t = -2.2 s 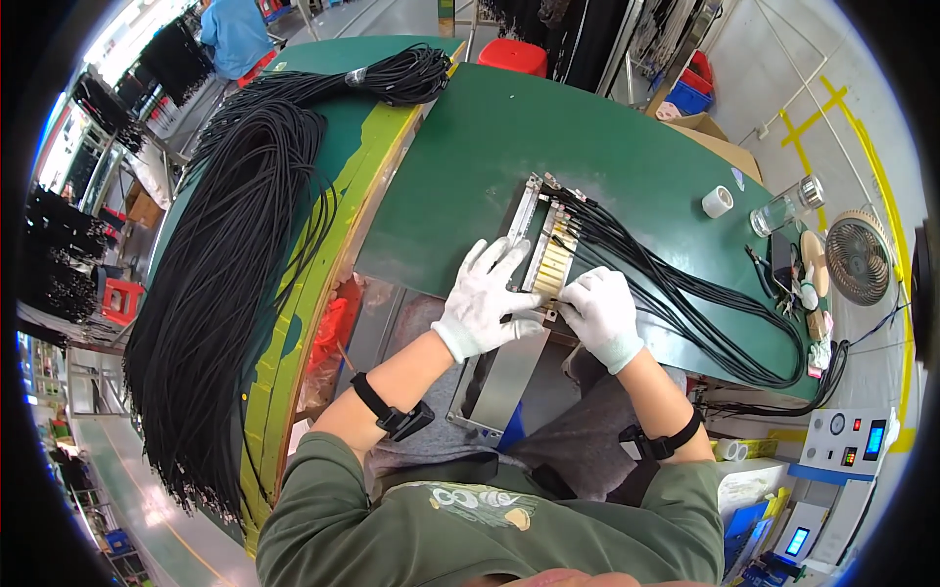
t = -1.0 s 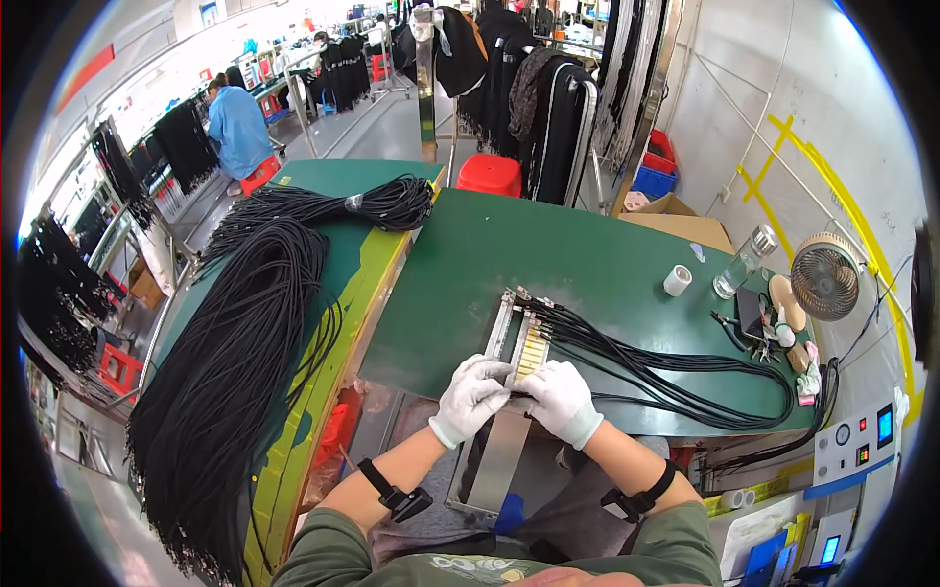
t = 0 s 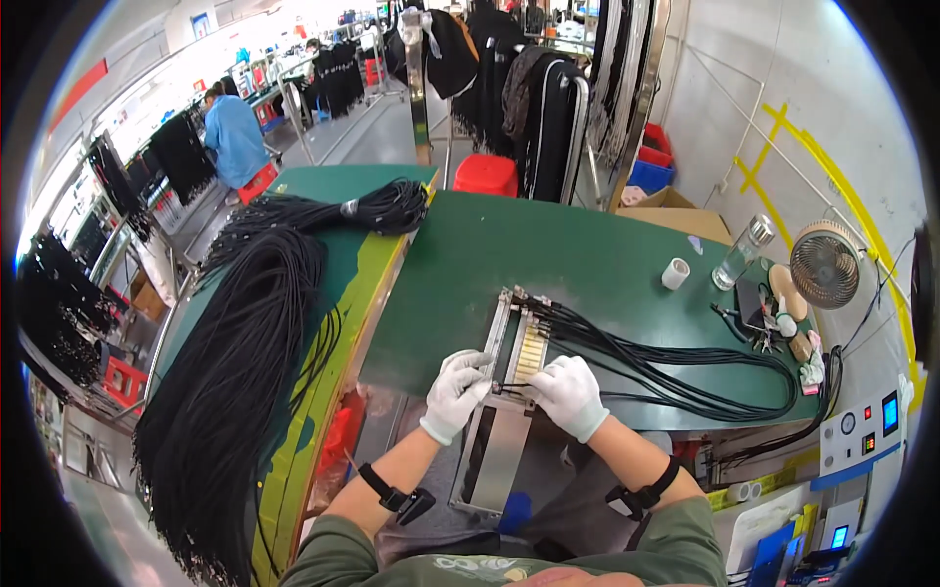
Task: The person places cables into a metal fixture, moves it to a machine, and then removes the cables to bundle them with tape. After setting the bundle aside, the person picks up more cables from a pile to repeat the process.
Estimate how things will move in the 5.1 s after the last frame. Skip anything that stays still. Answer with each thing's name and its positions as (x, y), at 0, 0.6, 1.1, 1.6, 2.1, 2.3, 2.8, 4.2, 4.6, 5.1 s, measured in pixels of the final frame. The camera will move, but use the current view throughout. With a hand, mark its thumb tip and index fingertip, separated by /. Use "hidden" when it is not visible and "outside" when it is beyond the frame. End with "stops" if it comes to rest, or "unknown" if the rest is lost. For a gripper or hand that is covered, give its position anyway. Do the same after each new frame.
black cable: hidden hidden hidden hidden (552, 379) (546, 381) (524, 386) (542, 378) stops
left hand: (489, 390)/(487, 389) (484, 366)/(481, 352) (486, 372)/(484, 361) (517, 401)/(518, 384) (503, 373)/(495, 368) (504, 375)/(495, 372) (505, 382)/(496, 376) (484, 363)/(480, 353) (522, 389)/(526, 374) (517, 384)/(516, 373)
right hand: (531, 390)/(534, 385) (555, 375)/(559, 374) (539, 386)/(547, 383) (547, 377)/(554, 370) (554, 377)/(555, 371) (547, 380)/(548, 372) (509, 394)/(511, 380) (553, 380)/(559, 381) (560, 349)/(566, 344) (570, 349)/(572, 343)

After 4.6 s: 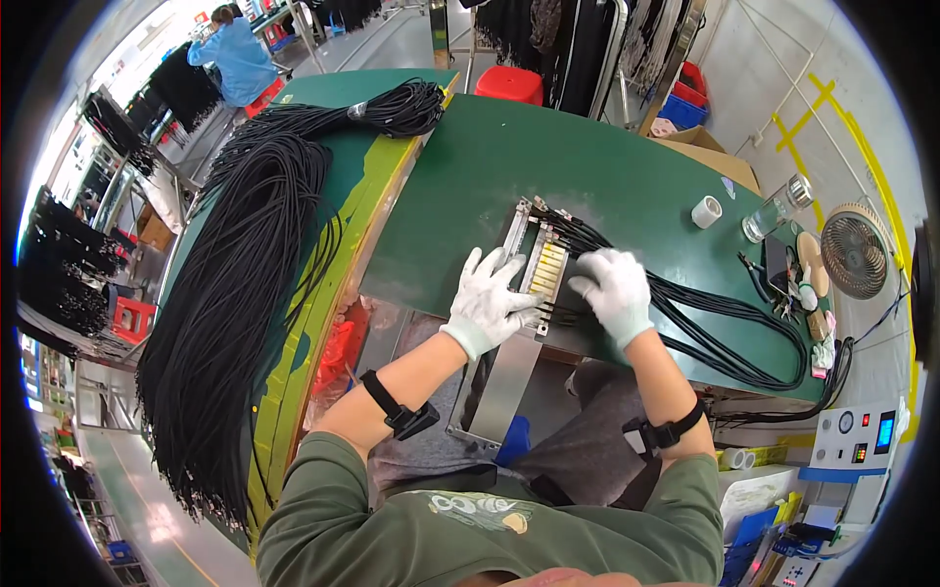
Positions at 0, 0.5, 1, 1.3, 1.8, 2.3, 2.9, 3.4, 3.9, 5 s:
black cable: hidden (584, 266) (543, 299) (556, 291) stops
black cable: hidden hidden hidden hidden hidden (607, 247) (553, 290) (572, 291) (564, 288) (559, 291)
left hand: (534, 313)/(540, 296) (529, 307)/(528, 295) (514, 293)/(508, 284) (501, 275)/(499, 265) (503, 277)/(504, 262) (532, 303)/(532, 289) (543, 288)/(531, 285) (549, 276)/(542, 276) (505, 267)/(501, 260) (536, 303)/(542, 285)
right hand: (579, 274)/(585, 269) (588, 275)/(591, 268) (544, 308)/(546, 300) (564, 297)/(565, 293) (556, 297)/(559, 291) (609, 245)/(615, 239) (561, 285)/(560, 276) (585, 289)/(586, 279) (574, 291)/(579, 291) (573, 275)/(580, 268)

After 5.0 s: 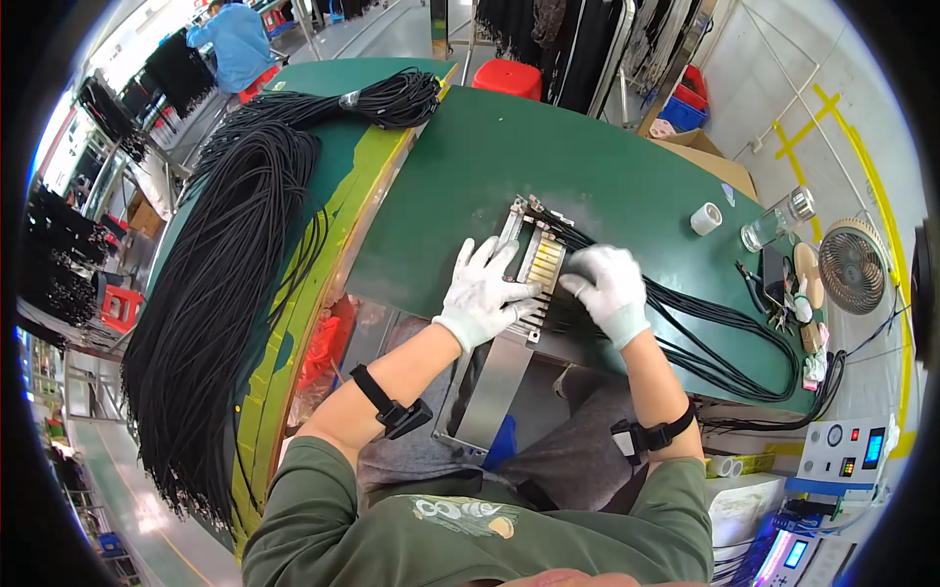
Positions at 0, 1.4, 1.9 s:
black cable: hidden (534, 288) (557, 279)
left hand: (528, 305)/(534, 286) (496, 281)/(492, 275) (488, 260)/(491, 250)
right hand: (568, 276)/(575, 270) (528, 294)/(533, 283) (561, 283)/(567, 281)

